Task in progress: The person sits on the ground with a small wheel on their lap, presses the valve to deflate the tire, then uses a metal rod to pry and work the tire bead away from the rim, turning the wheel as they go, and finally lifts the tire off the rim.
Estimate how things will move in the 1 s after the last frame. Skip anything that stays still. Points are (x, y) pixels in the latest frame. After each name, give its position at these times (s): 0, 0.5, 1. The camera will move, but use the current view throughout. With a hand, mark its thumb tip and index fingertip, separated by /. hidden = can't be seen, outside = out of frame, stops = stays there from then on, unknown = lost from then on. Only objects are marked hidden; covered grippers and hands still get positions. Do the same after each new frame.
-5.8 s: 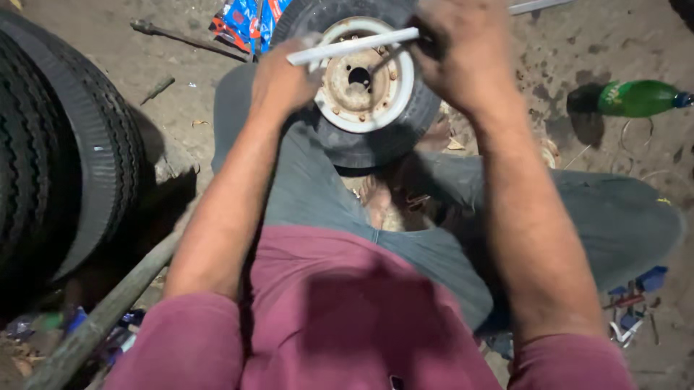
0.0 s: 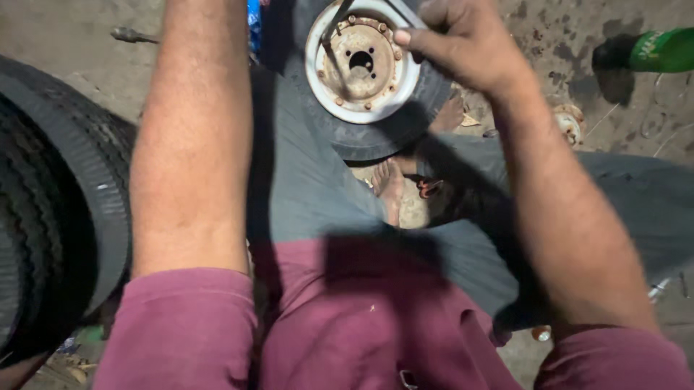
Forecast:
metal T-handle socket wrench: (397, 9) (373, 16) (410, 29)
right hand: (400, 41)/(416, 58) (362, 60)/(371, 94) (417, 71)/(401, 67)

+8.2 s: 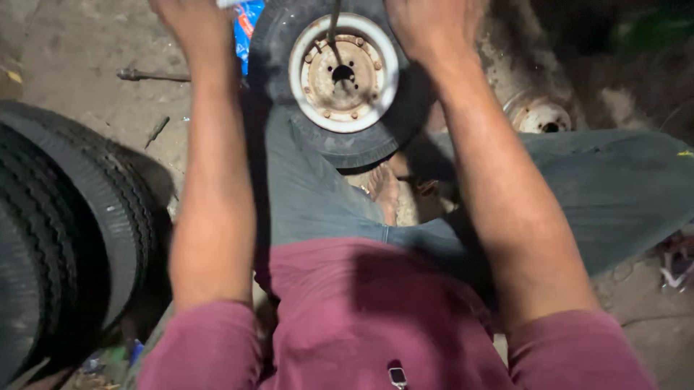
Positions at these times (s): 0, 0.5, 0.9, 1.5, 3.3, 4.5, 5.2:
metal T-handle socket wrench: (335, 13) (334, 12) outside hidden hidden hidden hidden

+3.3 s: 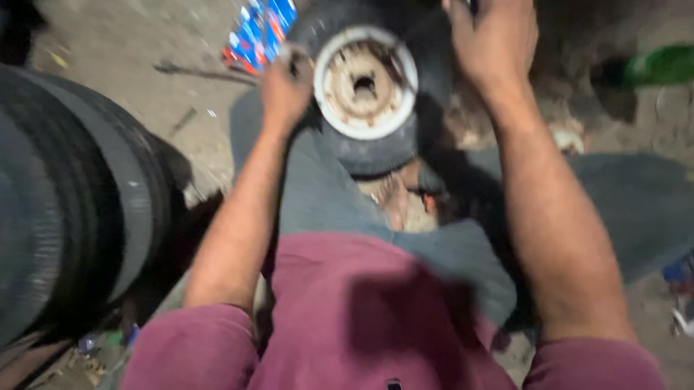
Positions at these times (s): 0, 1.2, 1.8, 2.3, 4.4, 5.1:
left hand: (306, 61)/(303, 57) outside (449, 23)/(469, 3) outside outside (390, 72)/(388, 13)

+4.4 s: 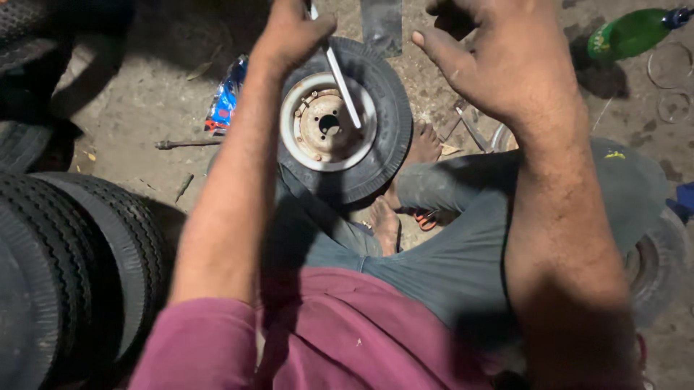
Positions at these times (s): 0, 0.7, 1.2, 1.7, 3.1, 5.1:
left hand: (328, 12)/outside (329, 114)/(310, 66) outside outside outside (245, 127)/(237, 116)
right hand: (425, 40)/(446, 17) (392, 39)/outside (398, 19)/(418, 10) (269, 117)/(286, 137) (343, 67)/(360, 89) unknown

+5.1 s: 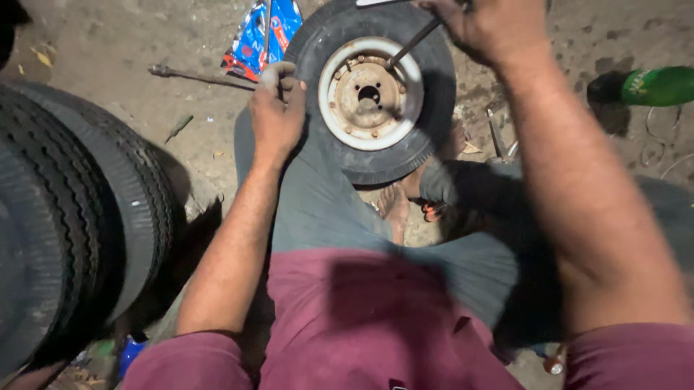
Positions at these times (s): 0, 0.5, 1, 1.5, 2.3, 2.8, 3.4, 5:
left hand: (298, 84)/(290, 68) (302, 84)/(293, 70) (300, 83)/(292, 73) (304, 83)/(293, 72) (309, 84)/(300, 73) (310, 85)/(300, 76) (448, 126)/(436, 92) unknown

